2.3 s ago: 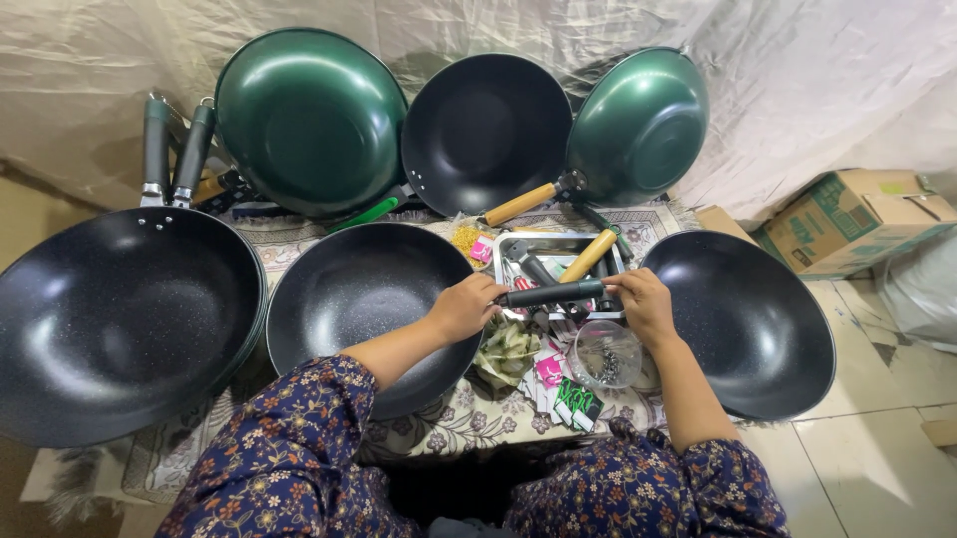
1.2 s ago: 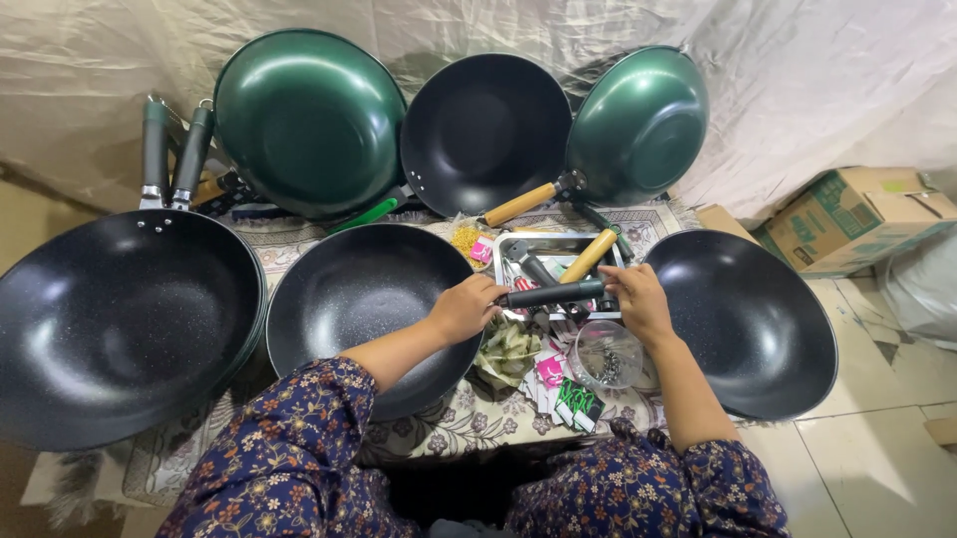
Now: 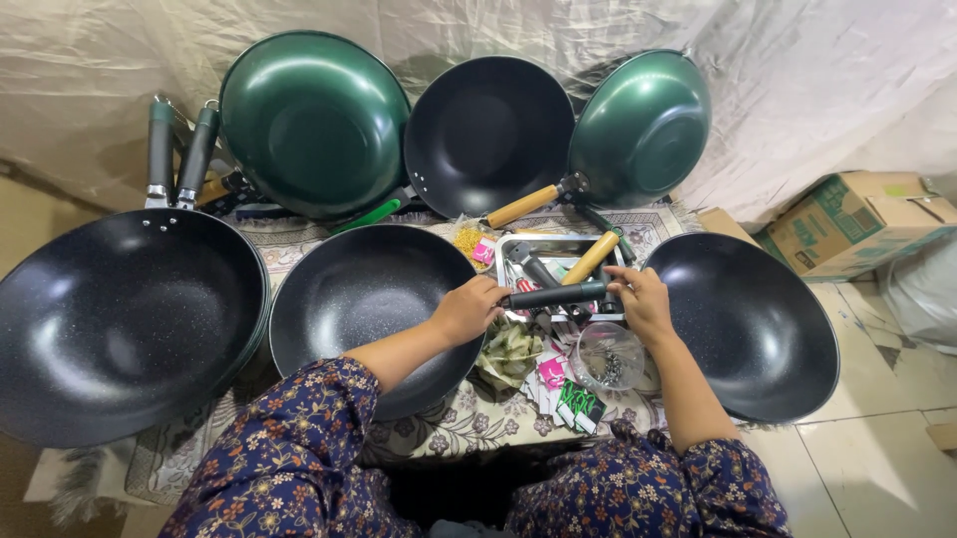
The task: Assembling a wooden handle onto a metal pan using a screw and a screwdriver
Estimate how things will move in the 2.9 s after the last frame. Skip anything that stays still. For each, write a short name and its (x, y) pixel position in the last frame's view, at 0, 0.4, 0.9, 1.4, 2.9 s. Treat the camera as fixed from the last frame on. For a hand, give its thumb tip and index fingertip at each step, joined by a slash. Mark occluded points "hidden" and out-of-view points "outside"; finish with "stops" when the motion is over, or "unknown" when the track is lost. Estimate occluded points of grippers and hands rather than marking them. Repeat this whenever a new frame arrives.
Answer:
black pan handle with green tip: (558, 296) (557, 296) (558, 296) (558, 297) (531, 297)
left hand: (502, 310)/(507, 293) (502, 310)/(507, 293) (502, 311)/(507, 294) (503, 310)/(507, 293) (466, 220)/(464, 217)
right hand: (610, 284)/(607, 271) (611, 284)/(607, 272) (611, 284)/(606, 273) (610, 283)/(604, 273) (478, 213)/(476, 209)

